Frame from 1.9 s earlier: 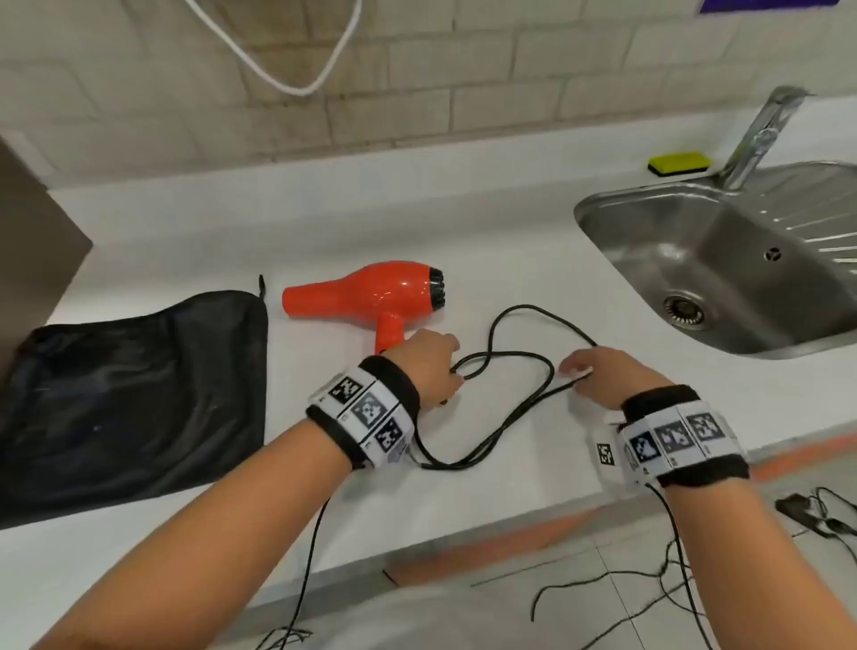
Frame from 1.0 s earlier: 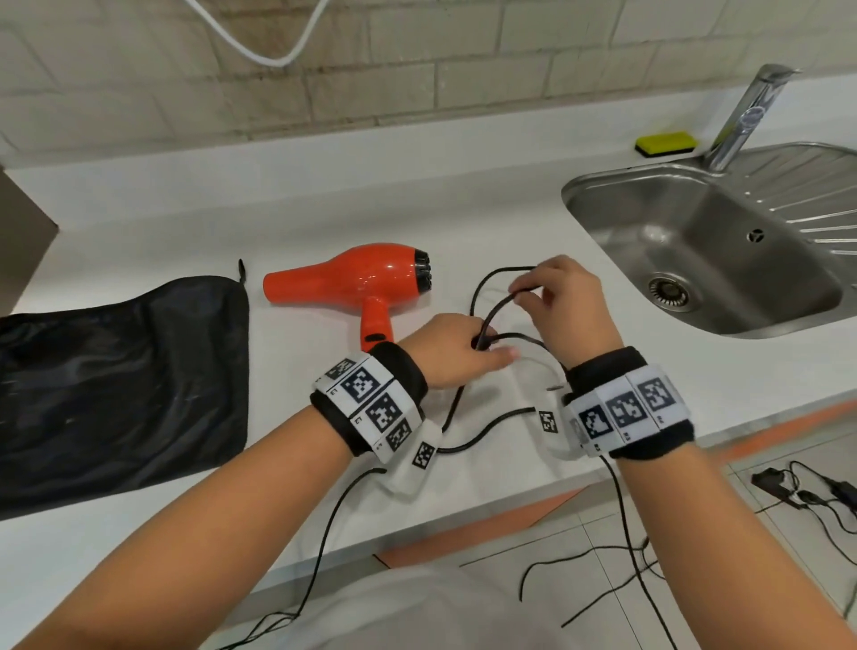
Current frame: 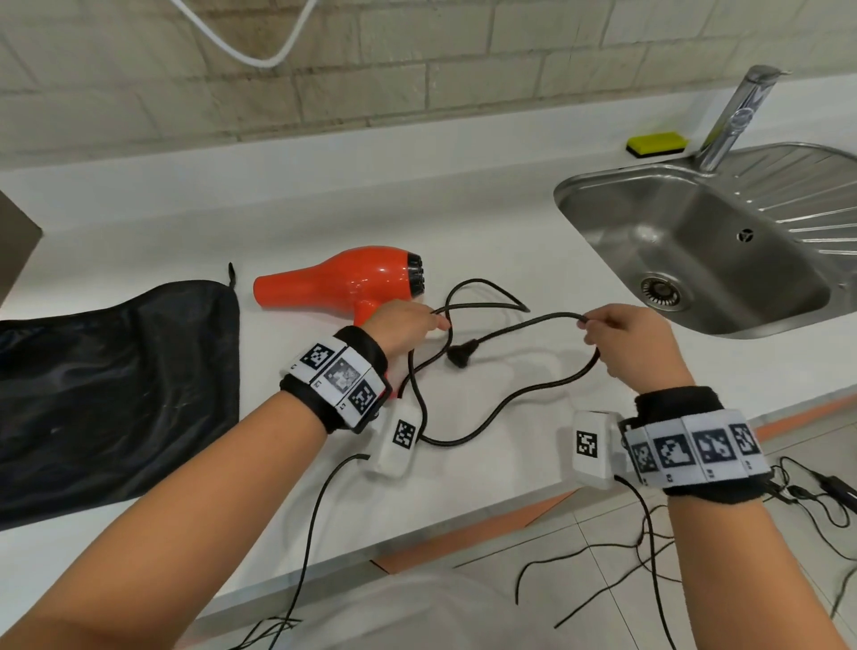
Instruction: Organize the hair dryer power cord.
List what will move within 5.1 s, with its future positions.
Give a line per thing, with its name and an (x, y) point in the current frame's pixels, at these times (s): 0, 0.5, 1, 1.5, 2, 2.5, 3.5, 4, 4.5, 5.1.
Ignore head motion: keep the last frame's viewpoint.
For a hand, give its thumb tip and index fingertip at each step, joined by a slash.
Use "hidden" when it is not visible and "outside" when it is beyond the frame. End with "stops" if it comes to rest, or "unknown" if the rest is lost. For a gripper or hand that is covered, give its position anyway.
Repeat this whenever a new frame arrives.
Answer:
orange hair dryer: (358, 280) (358, 280) (358, 280) (358, 280) (358, 280) (358, 280) (357, 284) (352, 274) (354, 306) (355, 293)
black power cord with plug: (489, 335) (527, 348) (470, 345) (441, 353) (435, 335) (492, 299) (509, 298) (412, 344) (435, 175) (377, 137)
left hand: (445, 317)/(445, 324) (481, 303)/(489, 304) (459, 258)/(485, 283) (430, 243)/(448, 284) (440, 234)/(460, 261) (450, 303)/(466, 317) (353, 394)/(379, 383) (375, 341)/(393, 312) (366, 267)/(381, 243) (364, 117)/(383, 164)
right hand: (594, 323)/(573, 323) (610, 270)/(611, 265) (485, 264)/(498, 262) (511, 289)/(503, 260) (508, 312)/(518, 306) (553, 298)/(552, 266) (407, 460)/(396, 447) (420, 335)/(411, 339) (477, 163)/(456, 163) (408, 134)/(404, 148)

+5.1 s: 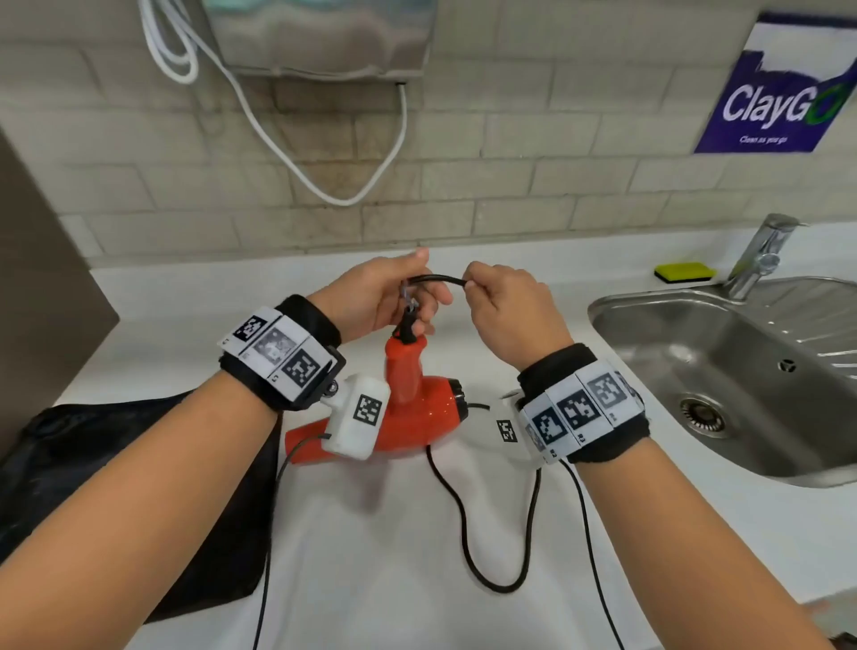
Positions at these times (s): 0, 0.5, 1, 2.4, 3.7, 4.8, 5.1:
black power cord with plug: (445, 279) (450, 256) (415, 332) (436, 274) (436, 310) (487, 364) (484, 368)
left hand: (439, 266)/(451, 303) (414, 248)/(435, 252) (393, 222)/(417, 222) (407, 234)/(434, 258) (428, 226)/(452, 289) (442, 245)/(453, 284) (451, 251)/(455, 292)
right hand: (471, 276)/(464, 284) (468, 285)/(456, 293) (436, 352)/(436, 355) (455, 275)/(436, 267) (431, 250)/(428, 266) (532, 431)/(551, 435) (537, 463)/(547, 444)

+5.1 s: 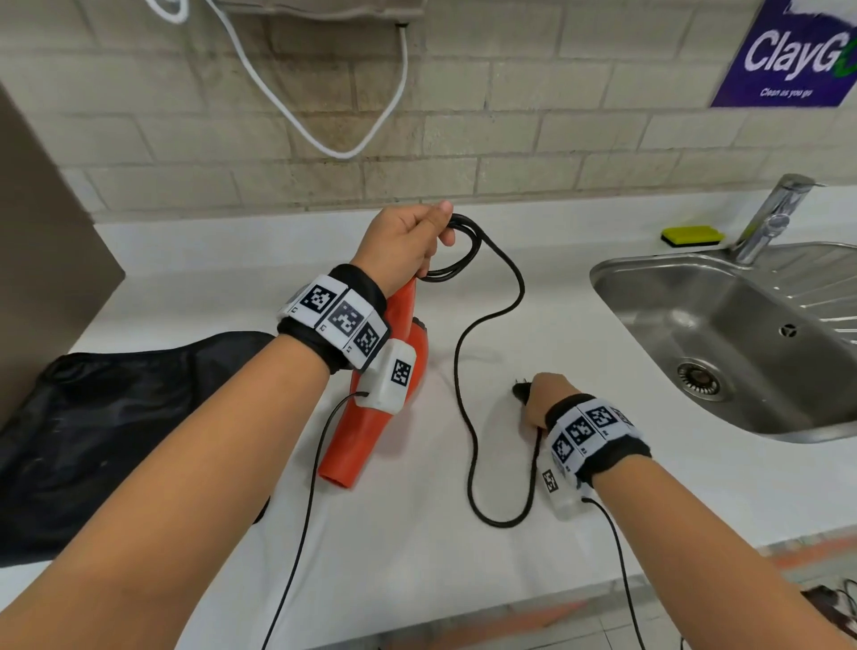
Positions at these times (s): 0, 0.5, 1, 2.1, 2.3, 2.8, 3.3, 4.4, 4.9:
orange hair dryer: (412, 371) (373, 415) (407, 371) (385, 359) (386, 359) (390, 360) (396, 356) (383, 360) (389, 353)
black power cord with plug: (479, 322) (480, 258) (450, 248) (432, 252) (435, 254) (429, 255) (444, 255) (412, 236) (420, 255)
left hand: (446, 200)/(450, 242) (450, 200)/(457, 241) (437, 198)/(446, 227) (405, 204)/(411, 225) (401, 199)/(411, 225) (406, 200)/(414, 228) (408, 195)/(421, 227) (385, 186)/(399, 216) (414, 203)/(417, 231)
right hand: (529, 415)/(540, 399) (534, 275)/(521, 273) (460, 268)/(455, 265) (544, 257)/(531, 261) (517, 328)/(508, 332) (449, 265)/(438, 270) (485, 293)/(474, 251) (424, 248)/(433, 244) (416, 243)/(402, 243)

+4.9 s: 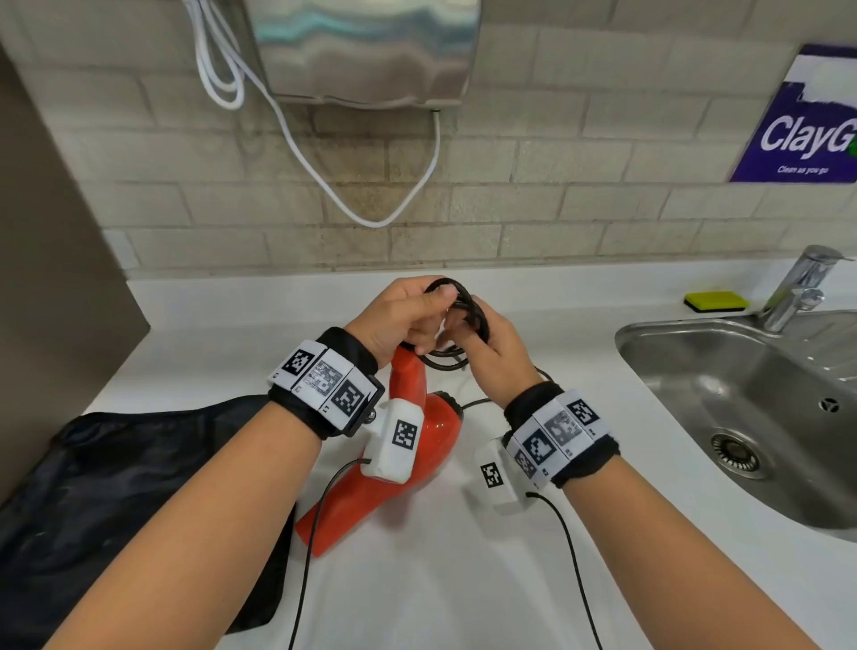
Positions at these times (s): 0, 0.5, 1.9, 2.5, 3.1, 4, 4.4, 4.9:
orange hair dryer: (426, 441) (422, 444) (414, 446) (399, 439) (390, 434) (357, 481) (347, 482) (378, 436)
black power cord with plug: (458, 335) (463, 330) (448, 304) (421, 326) (417, 325) (439, 327) (438, 354) (405, 324)
left hand: (455, 285)/(458, 314) (452, 307)/(442, 312) (431, 265)/(437, 306) (405, 260)/(409, 292) (406, 259)/(420, 291) (440, 270)/(454, 302) (461, 299)/(474, 318) (383, 264)/(405, 284)
right hand: (453, 320)/(438, 320) (512, 302)/(483, 295) (438, 337)/(429, 325) (463, 414)/(457, 422) (471, 433)/(469, 431) (461, 322)/(454, 325) (461, 318)/(433, 312) (551, 350)/(542, 361)

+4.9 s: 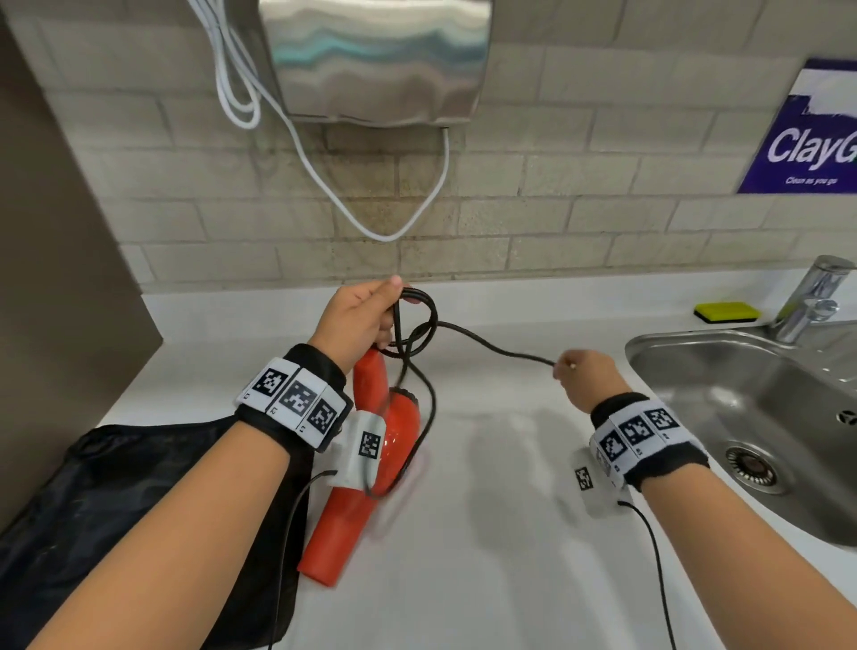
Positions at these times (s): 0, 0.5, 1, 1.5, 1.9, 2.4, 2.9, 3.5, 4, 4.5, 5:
orange hair dryer: (391, 449) (405, 449) (405, 444) (412, 447) (411, 449) (408, 450) (402, 448) (341, 497) (338, 493) stops
black power cord with plug: (416, 336) (441, 349) (441, 344) (450, 353) (445, 352) (444, 354) (442, 352) (455, 343) (450, 328) (460, 336) (443, 328)
left hand: (396, 277)/(418, 297) (428, 286)/(450, 311) (419, 282)/(444, 315) (436, 285)/(453, 318) (430, 284)/(450, 323) (438, 301)/(449, 316) (435, 303)/(427, 316) (451, 314)/(471, 311) (426, 292)/(447, 302) (438, 298)/(458, 311) (415, 283)/(436, 293)
right hand: (562, 362)/(553, 373) (444, 360)/(418, 328) (553, 406)/(551, 410) (458, 344)/(439, 333) (511, 368)/(499, 378) (445, 376)/(432, 387) (459, 345)/(442, 357) (468, 278)/(460, 294) (495, 367)/(470, 372) (468, 443)/(441, 435) (458, 376)/(456, 381)

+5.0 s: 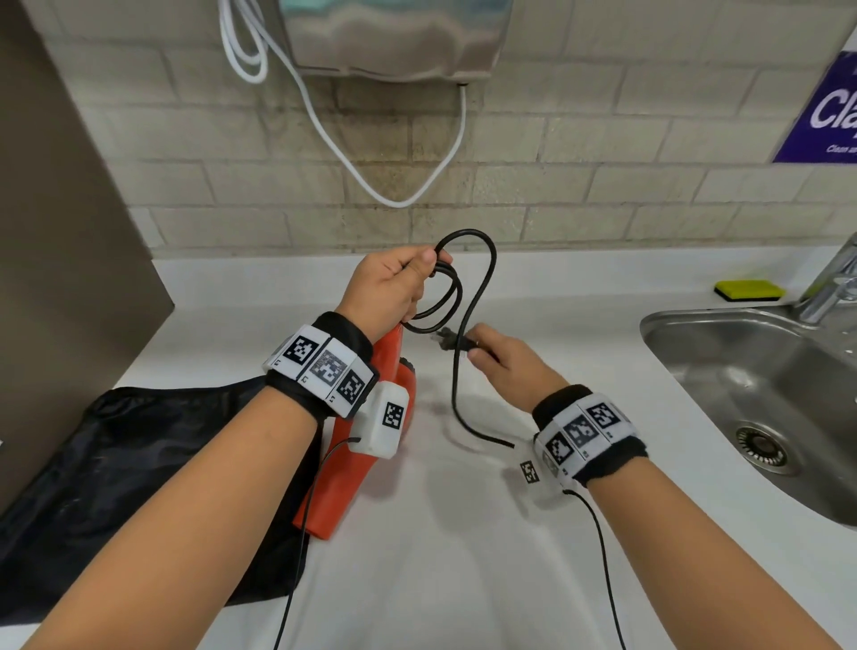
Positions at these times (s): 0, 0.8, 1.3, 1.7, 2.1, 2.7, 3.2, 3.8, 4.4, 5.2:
orange hair dryer: (348, 456) (358, 452) (339, 450) (387, 412) (347, 458) (344, 457) (343, 457) (374, 420) (341, 462) (339, 460)
black power cord with plug: (455, 298) (469, 289) (439, 281) (438, 288) (448, 294) (436, 299) (436, 291) (406, 290) (427, 300) (411, 312)
left hand: (428, 250)/(450, 261) (453, 271)/(471, 267) (428, 259)/(451, 259) (418, 252)/(437, 256) (422, 254)/(441, 227) (414, 253)/(430, 222) (403, 245)/(426, 251) (383, 245)/(399, 220) (397, 246)/(419, 243) (407, 249)/(429, 253)
right hand: (469, 348)/(467, 353) (451, 301)/(481, 265) (428, 286)/(416, 250) (426, 306)/(420, 299) (509, 312)/(519, 329) (454, 348)/(438, 314) (509, 361)/(499, 362) (494, 373)/(488, 339) (430, 341)/(423, 339) (404, 281)/(429, 269)

